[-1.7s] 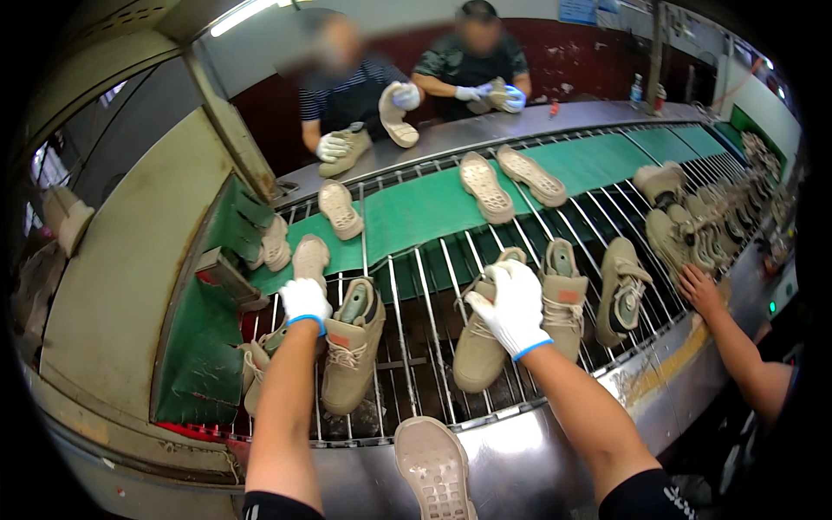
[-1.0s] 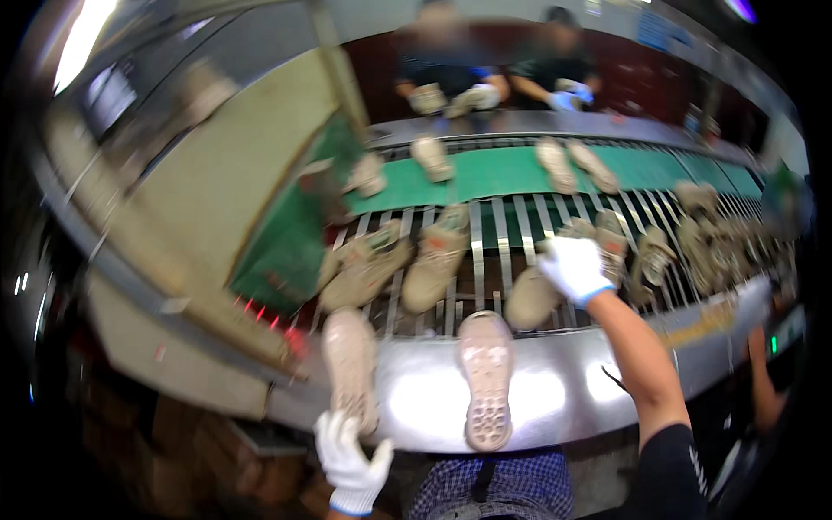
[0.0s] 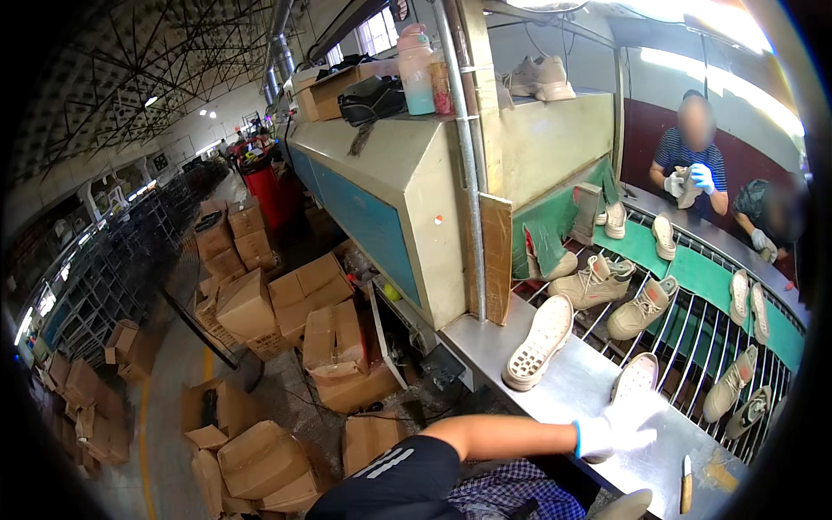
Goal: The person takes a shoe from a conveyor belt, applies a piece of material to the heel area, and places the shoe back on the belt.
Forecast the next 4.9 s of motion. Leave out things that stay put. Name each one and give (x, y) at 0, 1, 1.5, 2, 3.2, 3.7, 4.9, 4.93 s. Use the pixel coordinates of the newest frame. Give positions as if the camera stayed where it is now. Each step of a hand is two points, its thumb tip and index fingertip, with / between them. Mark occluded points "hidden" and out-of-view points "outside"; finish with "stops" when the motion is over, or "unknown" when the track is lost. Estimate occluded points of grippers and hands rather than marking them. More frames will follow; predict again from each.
khaki lace-up shoe upper: (624, 507) outside outside outside outside outside outside outside
beige rubber sole: (634, 387) (623, 469) (610, 508) (608, 511) (575, 473) hidden (561, 484) (565, 482)
left hand: (645, 437)/(660, 403) (609, 481)/(631, 473) (605, 505)/(620, 500) (603, 507)/(621, 504) (569, 478)/(576, 447) (577, 478)/(589, 463) (574, 451)/(575, 450) (578, 453)/(579, 452)
right hand: (633, 446)/(622, 451) (628, 519)/(608, 511) outside outside (583, 498)/(608, 481) (583, 502)/(596, 482) outside/(567, 511) outside/(570, 508)

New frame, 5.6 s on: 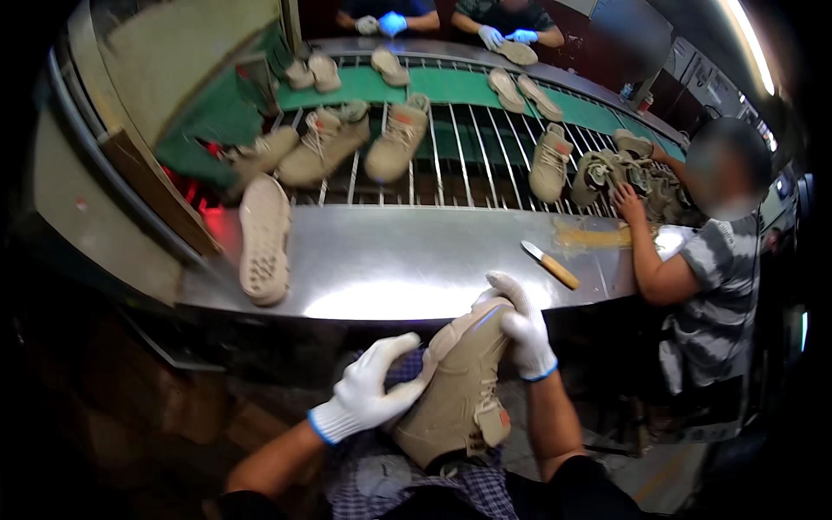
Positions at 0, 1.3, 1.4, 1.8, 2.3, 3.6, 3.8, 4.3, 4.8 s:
khaki lace-up shoe upper: (458, 393) (439, 404) (439, 402) (442, 406) (439, 410) (389, 341) (427, 351) (424, 340) (418, 326)
beige rubber sole: (449, 338) (445, 336) (430, 347) (415, 363) (441, 351) (428, 336) (430, 382) (437, 401) (434, 373)
left hand: (408, 376)/(405, 337) (434, 359)/(432, 333) (412, 381)/(414, 343) (428, 356)/(453, 319) (418, 390)/(445, 352) (322, 283)/(370, 264) (425, 294)/(436, 304) (426, 425)/(419, 384) (431, 397)/(414, 358)
right hand: (495, 318)/(481, 278) (466, 356)/(451, 312) (469, 363)/(453, 311) (475, 373)/(460, 321) (475, 365)/(465, 312) (481, 373)/(463, 320) (432, 418)/(427, 365) (440, 434)/(450, 378) (437, 401)/(445, 346)

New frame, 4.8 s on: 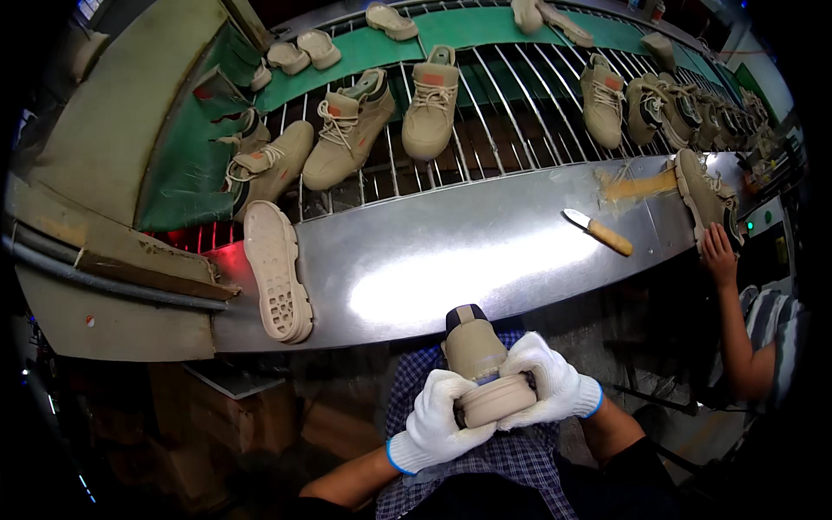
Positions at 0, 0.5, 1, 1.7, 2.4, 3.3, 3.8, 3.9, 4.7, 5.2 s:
khaki lace-up shoe upper: (474, 348) (470, 347) (461, 342) (492, 317) (432, 285) (449, 273) (437, 280) (441, 271) (435, 295) (431, 297)
beige rubber sole: (495, 400) (486, 388) (496, 375) (502, 273) (425, 245) (437, 231) (433, 231) (435, 224) (447, 214) (449, 219)
knife with wooden handle: (599, 233) (599, 233) (599, 233) (599, 233) (613, 221) (429, 324) (532, 231) (557, 232) (468, 247) (465, 272)
left hand: (493, 420)/(473, 388) (484, 415)/(458, 374) (449, 398)/(424, 292) (518, 360)/(534, 346) (398, 323)/(385, 324) (426, 305)/(405, 249) (428, 313)/(400, 251) (431, 305)/(398, 239) (464, 259)/(425, 193) (458, 262)/(430, 201)
right hand: (498, 430)/(506, 374) (492, 420)/(493, 355) (493, 399)/(468, 349) (557, 292)/(552, 247) (620, 234)/(620, 217) (438, 333)/(456, 315) (529, 242)/(542, 234) (547, 244)/(557, 233) (462, 260)/(483, 250) (468, 287)/(492, 268)

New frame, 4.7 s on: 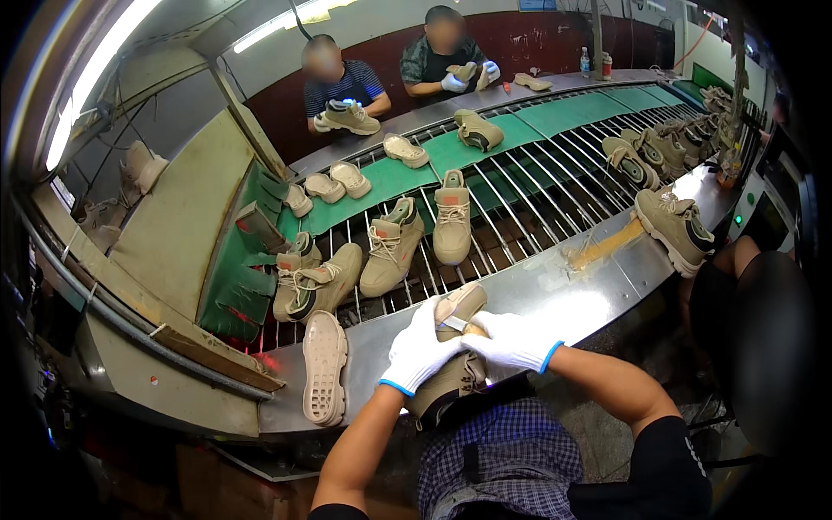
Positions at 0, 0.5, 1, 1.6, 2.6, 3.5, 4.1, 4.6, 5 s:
khaki lace-up shoe upper: (451, 370) (448, 373) (444, 369) (445, 375) (444, 349) (437, 375) (445, 358) (448, 369) (441, 378)
beige rubber sole: (451, 308) (455, 311) (454, 311) (455, 317) (428, 299) (437, 338) (433, 331) (447, 318) (445, 327)
knife with wooden handle: (468, 328) (467, 345) (460, 348) (458, 340) (528, 307) (457, 352) (426, 383) (468, 337) (450, 350)
left hand: (468, 339)/(434, 296) (465, 342)/(438, 301) (462, 346)/(434, 304) (460, 350)/(433, 307) (455, 339)/(417, 296) (409, 368)/(412, 350) (423, 379)/(415, 344) (455, 357)/(429, 324) (449, 360)/(426, 325)
right hand: (465, 338)/(483, 330) (472, 355)/(491, 340) (462, 367)/(472, 345) (461, 349)/(477, 335) (518, 319)/(526, 302) (456, 368)/(476, 353) (437, 390)/(460, 378) (476, 350)/(493, 338) (455, 361)/(474, 351)

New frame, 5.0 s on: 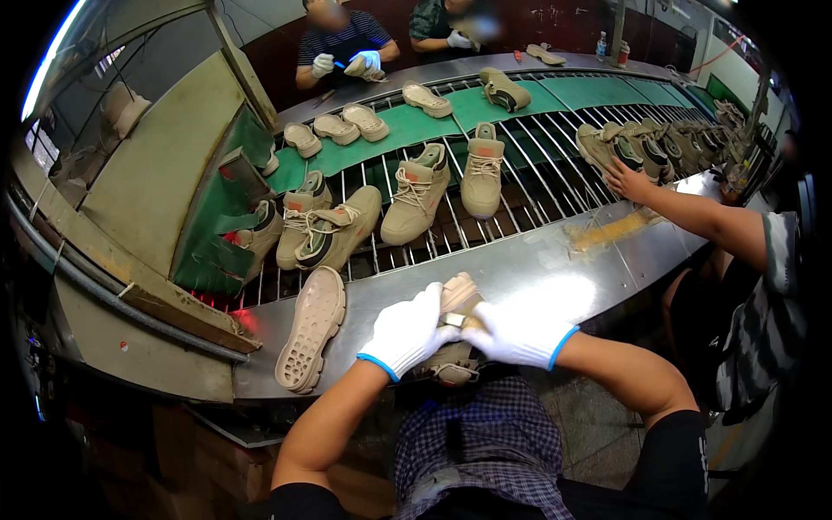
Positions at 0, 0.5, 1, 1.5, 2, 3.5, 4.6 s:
khaki lace-up shoe upper: (449, 351) (427, 349) (446, 351) (431, 356) (437, 392) (583, 174) hidden
beige rubber sole: (455, 294) (434, 309) (437, 321) (411, 332) (426, 351) hidden hidden
khaki lace-up shoe upper: (482, 172) (482, 172) (482, 172) (482, 172) (482, 172) (506, 177) (484, 402)
knife with wooden handle: (467, 322) (481, 320) (496, 305) (583, 283) stops
left hand: (460, 332)/(436, 291) (425, 312)/(422, 295) (415, 342)/(418, 323) (470, 427)/(467, 411) (425, 391)/(425, 382) (393, 354)/(382, 340) (482, 378)/(466, 350)
right hand: (469, 335)/(487, 324) (486, 330)/(504, 317) (498, 324)/(511, 308) (473, 294)/(474, 279) (476, 400)/(472, 362) (524, 165)/(530, 166) (516, 418)/(478, 418)

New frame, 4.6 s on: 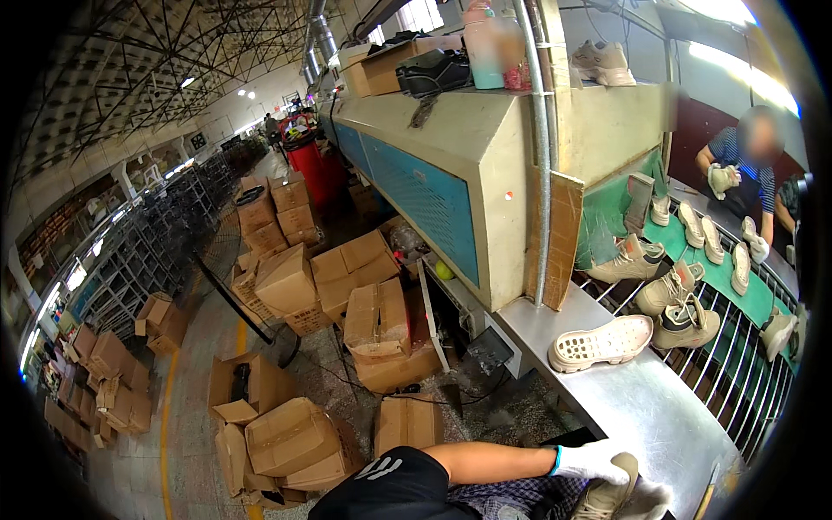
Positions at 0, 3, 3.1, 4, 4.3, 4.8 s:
beige rubber sole: (601, 343) (622, 477) (621, 476) (642, 448) (599, 441) (591, 409)
khaki lace-up shoe upper: (606, 491) (573, 519) (573, 519) (584, 492) (553, 466) (542, 472)
left hand: (622, 478)/(631, 455) (626, 466)/(642, 462) (624, 465)/(640, 463) (634, 464)/(665, 433) (615, 422)/(625, 397) (614, 408)/(615, 396)
right hand: (648, 501)/(620, 487) outside/(577, 509) outside/(578, 508) (616, 501)/(605, 480) (566, 491)/(577, 483) (616, 426)/(628, 403)

